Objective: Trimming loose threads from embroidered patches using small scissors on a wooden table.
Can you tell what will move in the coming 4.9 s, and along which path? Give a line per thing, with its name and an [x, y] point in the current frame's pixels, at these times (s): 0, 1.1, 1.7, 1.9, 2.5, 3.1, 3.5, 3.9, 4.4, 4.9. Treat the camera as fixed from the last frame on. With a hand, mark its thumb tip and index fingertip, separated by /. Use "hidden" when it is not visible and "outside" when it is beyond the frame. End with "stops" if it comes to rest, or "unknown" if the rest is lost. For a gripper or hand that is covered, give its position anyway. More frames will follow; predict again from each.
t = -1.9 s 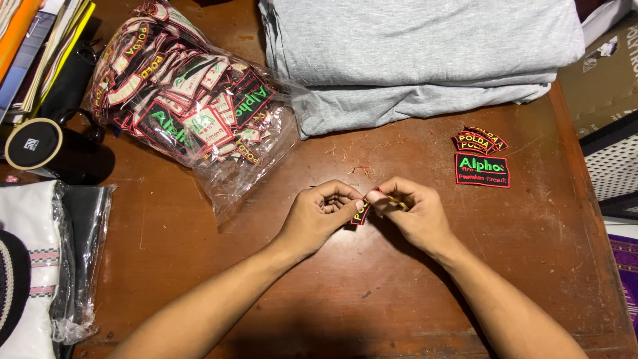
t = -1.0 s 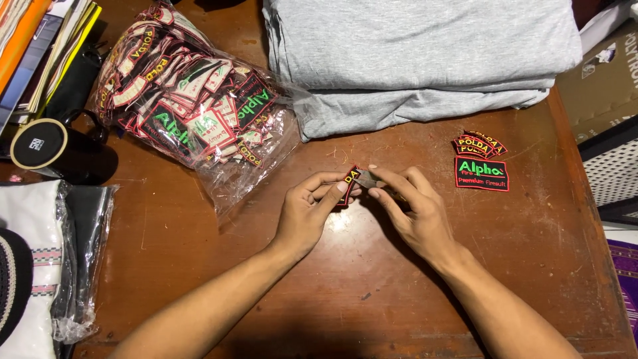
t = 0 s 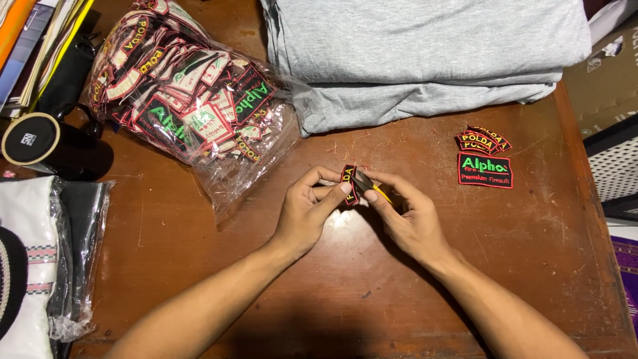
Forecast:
curved black POLDA patch with red border: [350, 185] [348, 191] [346, 194] [349, 193] [351, 195] [350, 200] [349, 194] [347, 195] [353, 193] [354, 192]
left hand: [348, 188]/[349, 181] [345, 184]/[348, 191] [337, 176]/[342, 200] [339, 175]/[349, 195] [339, 178]/[347, 194] [344, 180]/[348, 199] [338, 178]/[345, 189] [341, 178]/[342, 180] [342, 177]/[345, 177] [343, 178]/[347, 183]
right hand: [361, 193]/[362, 170] [365, 200]/[370, 178] [363, 205]/[371, 188] [367, 202]/[375, 184] [374, 199]/[365, 182] [376, 204]/[362, 191] [376, 205]/[365, 190] [373, 201]/[364, 187] [377, 197]/[371, 178] [374, 201]/[366, 180]

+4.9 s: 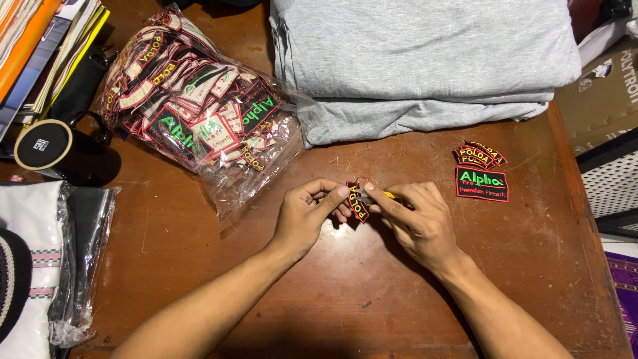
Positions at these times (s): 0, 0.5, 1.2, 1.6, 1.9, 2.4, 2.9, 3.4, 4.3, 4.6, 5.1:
curved black POLDA patch with red border: [356, 201] [355, 201] [365, 196] [371, 205] [374, 216] [361, 199] [364, 204] [365, 204] [350, 196] stops
yellow-handled thread snips: [381, 196] [379, 196] [404, 199] [405, 194] [395, 197] [404, 198] [406, 216] [402, 218] [385, 199] stops
left hand: [346, 188]/[349, 192] [343, 187]/[348, 190] [352, 196]/[350, 189] [361, 209]/[362, 202] [374, 225]/[374, 218] [360, 201]/[355, 195] [364, 209]/[365, 195] [361, 207]/[362, 200] [350, 200]/[347, 192] stops
right hand: [375, 210]/[368, 190] [375, 208]/[368, 190] [378, 199]/[381, 203] [384, 194]/[388, 207] [375, 198]/[381, 215] [375, 200]/[376, 190] [370, 207]/[367, 202] [369, 209]/[367, 201] [376, 204]/[373, 183] stops

